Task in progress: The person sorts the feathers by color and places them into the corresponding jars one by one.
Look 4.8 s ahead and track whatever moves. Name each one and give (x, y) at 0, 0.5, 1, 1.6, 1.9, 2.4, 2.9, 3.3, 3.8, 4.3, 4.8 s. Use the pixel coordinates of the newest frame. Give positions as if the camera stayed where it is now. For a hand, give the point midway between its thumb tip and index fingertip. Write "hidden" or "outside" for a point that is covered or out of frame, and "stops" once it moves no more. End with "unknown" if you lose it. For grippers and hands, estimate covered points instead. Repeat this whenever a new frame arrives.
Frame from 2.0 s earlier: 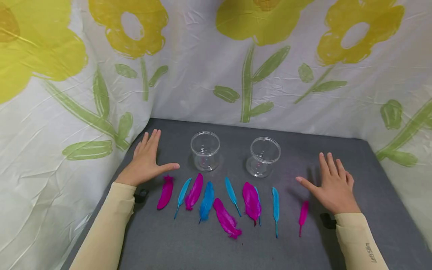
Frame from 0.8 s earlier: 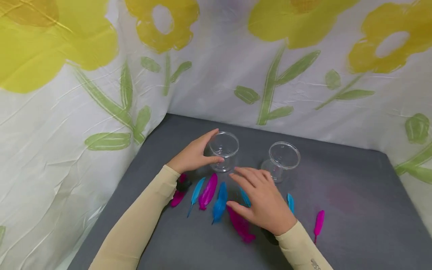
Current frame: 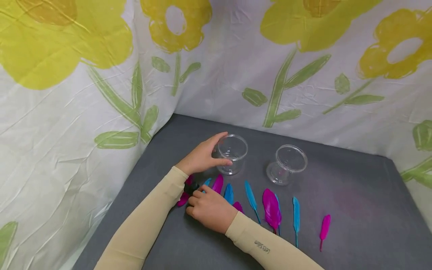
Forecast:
small blue feather: (207, 183) (206, 184) (207, 185) (224, 169) (233, 161) (235, 149) (234, 150) (235, 156) (235, 161) stops
right hand: (189, 209) (189, 212) (191, 211) (218, 187) (231, 161) (236, 144) (231, 145) (229, 148) (229, 151) (226, 170) (218, 211)

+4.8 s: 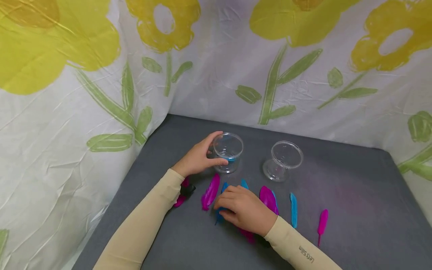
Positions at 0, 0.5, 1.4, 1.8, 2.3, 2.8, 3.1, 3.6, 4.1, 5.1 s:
wide blue feather: (221, 206) (221, 206) (226, 188) (229, 186) (234, 183) (232, 157) (229, 153) (229, 153) (228, 154) (224, 153)
right hand: (214, 210) (213, 218) (212, 217) (213, 208) (218, 186) (227, 155) (223, 148) (221, 145) (220, 145) (228, 152)

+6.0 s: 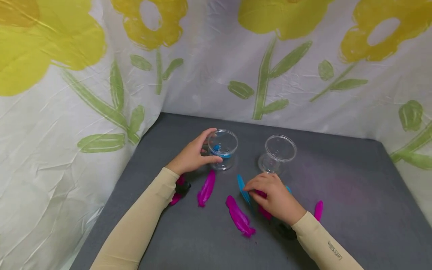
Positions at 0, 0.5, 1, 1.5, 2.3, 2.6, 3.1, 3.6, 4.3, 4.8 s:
slim blue feather: (243, 189) (243, 189) (243, 189) (242, 184) (242, 182) (242, 182) (243, 180) (239, 169) (232, 150) (224, 145)
right hand: (243, 192) (243, 203) (244, 204) (242, 204) (238, 204) (239, 201) (240, 194) (240, 176) (238, 152) (228, 144)

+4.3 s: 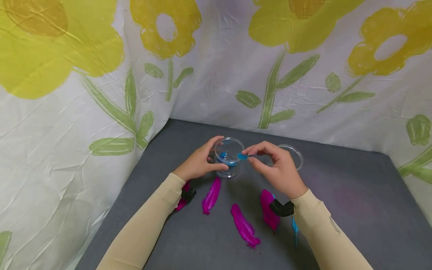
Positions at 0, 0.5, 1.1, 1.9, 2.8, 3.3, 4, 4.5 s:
slim blue feather: (242, 157) (234, 152) (232, 152) hidden hidden hidden hidden hidden
right hand: (245, 159) (235, 150) (231, 150) (232, 154) (266, 195) (279, 227) stops

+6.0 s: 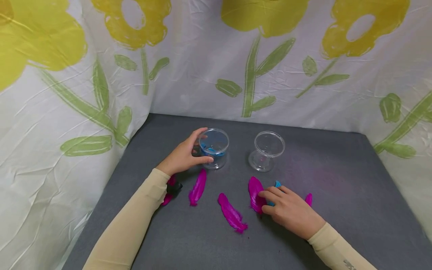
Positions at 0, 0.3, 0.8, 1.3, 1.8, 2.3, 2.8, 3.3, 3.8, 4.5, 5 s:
thin blue feather: (271, 201) (271, 196) (257, 182) (242, 167) (227, 152) (220, 137) (217, 138) hidden hidden hidden hidden
right hand: (265, 208) (266, 206) (252, 192) (233, 172) (226, 149) (219, 133) (216, 134) (214, 137) (217, 146) (247, 186) (267, 209)

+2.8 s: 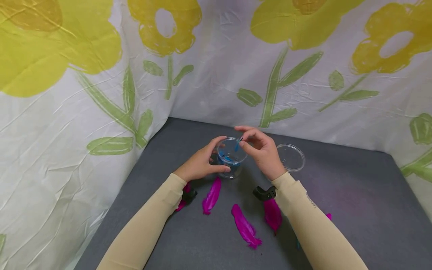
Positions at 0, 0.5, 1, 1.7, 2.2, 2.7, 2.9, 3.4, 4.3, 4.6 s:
long narrow blue feather: (312, 232) (312, 232) (312, 232) (312, 232) (312, 232) (312, 232) (312, 232) (323, 215) (321, 212) (324, 210)
right hand: (236, 143) (234, 145) (236, 154) (265, 199) (285, 225) (296, 236) (296, 238) (296, 238) (293, 235) (293, 234)

